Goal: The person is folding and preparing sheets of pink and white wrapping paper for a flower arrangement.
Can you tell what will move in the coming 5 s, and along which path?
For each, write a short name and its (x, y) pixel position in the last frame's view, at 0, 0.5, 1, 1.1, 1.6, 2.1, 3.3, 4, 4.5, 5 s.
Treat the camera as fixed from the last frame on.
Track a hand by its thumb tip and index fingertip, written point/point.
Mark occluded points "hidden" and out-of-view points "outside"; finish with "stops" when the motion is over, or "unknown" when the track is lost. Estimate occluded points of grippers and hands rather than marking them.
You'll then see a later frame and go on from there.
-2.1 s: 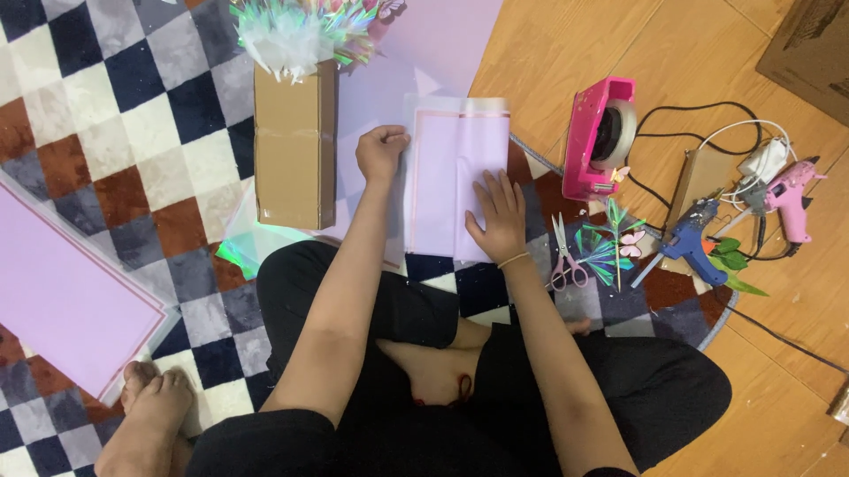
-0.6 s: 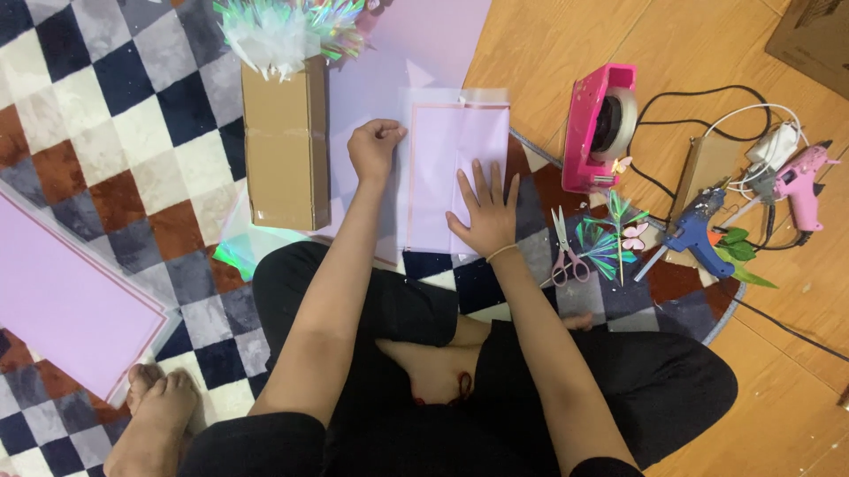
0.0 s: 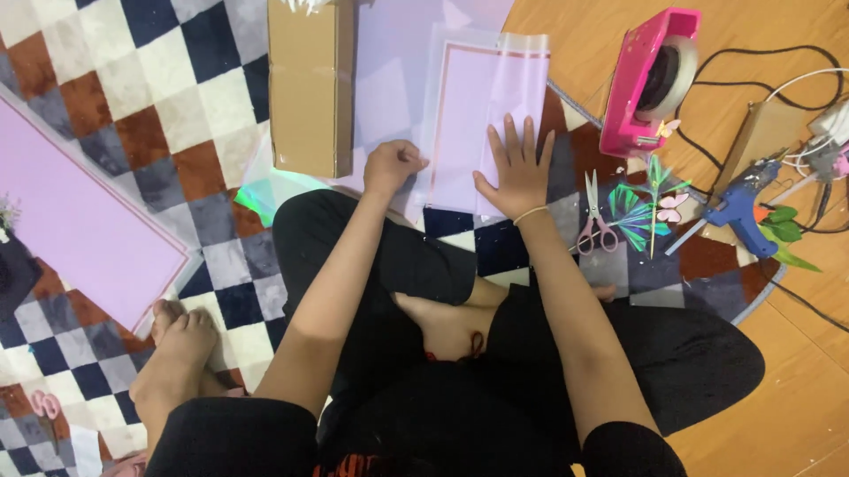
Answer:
folded pink wrapping paper sheet: (486, 126) (490, 124) (502, 127) (501, 128) (500, 130) (472, 124) (501, 129) (501, 148) (491, 142) (494, 141)
left hand: (423, 165)/(420, 157) (421, 164)/(418, 152) (411, 161)/(407, 152) (411, 162)/(408, 152) (411, 163)/(409, 152) (414, 164)/(413, 153) (418, 132)/(409, 120) (412, 131)/(416, 129) (405, 131)/(404, 127) (408, 129)/(403, 126)
right hand: (476, 173)/(488, 127) (504, 157)/(540, 110) (570, 174)/(581, 171) (570, 179)/(578, 176) (548, 174)/(569, 165) (472, 169)/(528, 126) (564, 167)/(572, 161) (555, 180)/(571, 169) (555, 182)/(573, 178) (555, 190)/(570, 186)

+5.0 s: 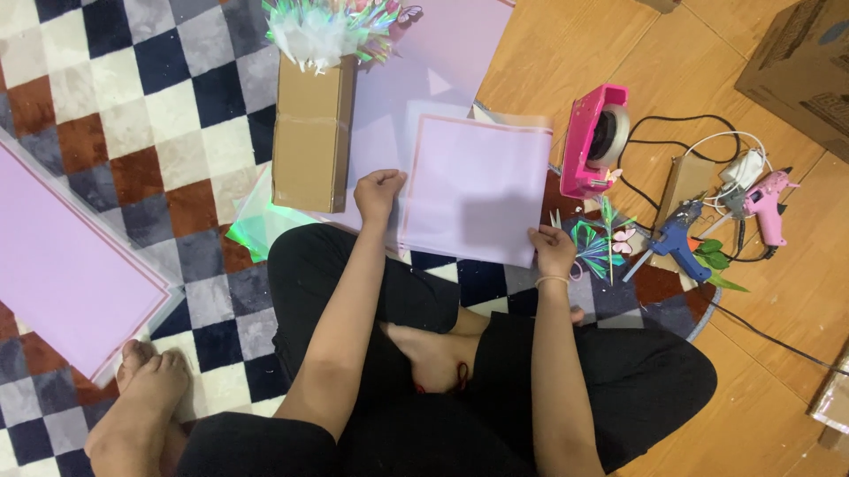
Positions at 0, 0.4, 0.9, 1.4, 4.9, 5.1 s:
folded pink wrapping paper sheet: (475, 187) (473, 186) (473, 183) (465, 182) (485, 209) (478, 209)
left hand: (400, 175)/(394, 173) (397, 180)/(394, 173) (398, 179)/(395, 173) (401, 181)/(399, 174) (442, 202)/(438, 195) (417, 207)/(413, 201)
right hand: (528, 230)/(541, 227) (528, 229)/(540, 226) (521, 229)/(544, 219) (507, 237)/(526, 215) (510, 234)/(519, 232) (513, 232)/(524, 225)

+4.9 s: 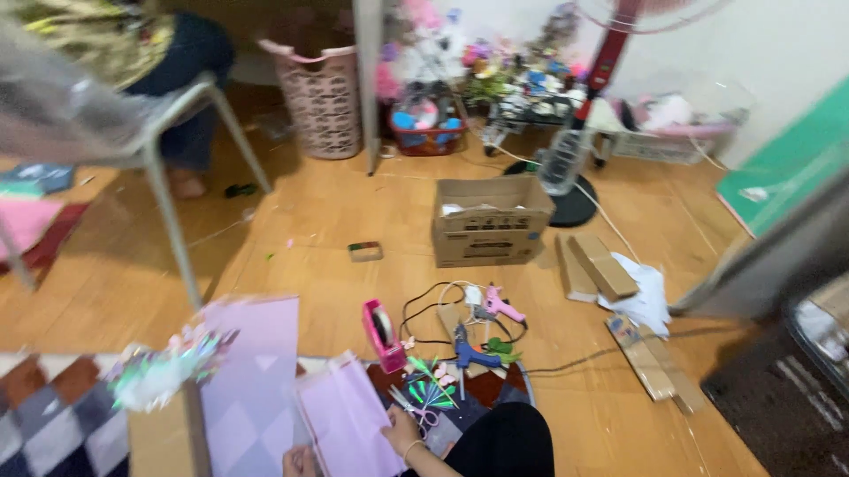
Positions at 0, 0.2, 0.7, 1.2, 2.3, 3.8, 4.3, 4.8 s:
folded pink wrapping paper sheet: (348, 421) (331, 419) (232, 476) (309, 404) (325, 416) (340, 407) (339, 405) (319, 416)
left hand: (306, 439)/(301, 436) (277, 451)/(274, 450) outside (253, 448)/(254, 443) (289, 442)/(291, 444) (281, 444)/(279, 441) stops
right hand: (383, 429)/(388, 422) (370, 419)/(373, 408) (303, 446)/(301, 428) (352, 400)/(355, 383) (340, 445)/(328, 406) (401, 402)/(404, 400) (389, 408)/(398, 392) (344, 429)/(342, 416)

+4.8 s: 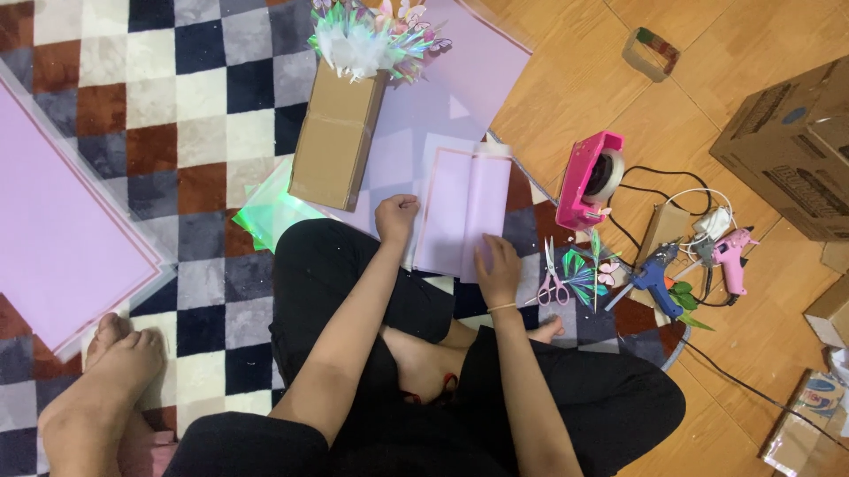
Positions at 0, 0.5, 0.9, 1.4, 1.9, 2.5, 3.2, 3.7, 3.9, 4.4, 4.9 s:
right hand: (478, 247)/(484, 235) (470, 242)/(477, 222) (465, 245)/(475, 223) (463, 242)/(475, 218) (459, 241)/(475, 216) (458, 246)/(463, 205) (458, 242)/(476, 208) (456, 242)/(476, 209) (455, 244)/(474, 210) (449, 242)/(469, 208) (448, 242)/(467, 208)

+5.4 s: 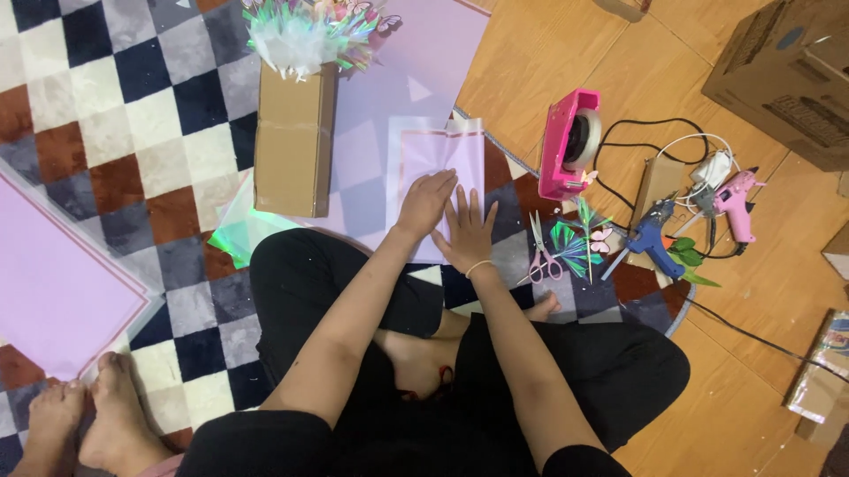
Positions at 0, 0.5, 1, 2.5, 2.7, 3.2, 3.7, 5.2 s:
folded pink wrapping paper sheet: (436, 186) (441, 194) (442, 194) (446, 183) (457, 187) (507, 211) (489, 255) (609, 428)
left hand: (446, 195)/(457, 178) (460, 224)/(456, 179) (464, 225)/(457, 174) (402, 191)/(384, 179) (412, 199)/(410, 191) (430, 221)/(435, 206) (442, 219)/(440, 184) (614, 415)/(632, 374)
right hand: (432, 231)/(444, 196) (470, 201)/(469, 174) (477, 161)/(481, 135) (485, 220)/(490, 214) (500, 226)/(503, 219) (547, 268)/(555, 261) (542, 307)/(552, 297) outside

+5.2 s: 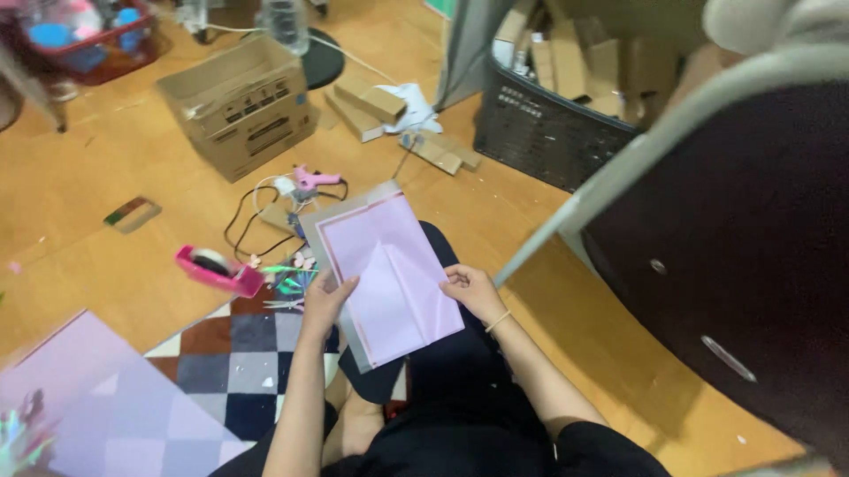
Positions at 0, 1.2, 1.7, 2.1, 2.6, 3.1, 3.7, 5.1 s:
folded pink wrapping paper sheet: (385, 278) (225, 375) (210, 381) (204, 370) (213, 361) (226, 365) (233, 368) (226, 379)
left hand: (362, 274)/(346, 258) (178, 420)/(174, 419) (169, 425)/(168, 424) (153, 425)/(148, 422) (158, 424)/(153, 423) (173, 423)/(170, 420) (177, 423)/(175, 421) (187, 423)/(184, 424)
right hand: (442, 286)/(442, 274) (269, 344)/(269, 337) (257, 348)/(253, 335) (260, 338)/(260, 331) (264, 323)/(262, 314) (271, 328)/(270, 319) (276, 333)/(276, 325) (253, 385)/(225, 371)

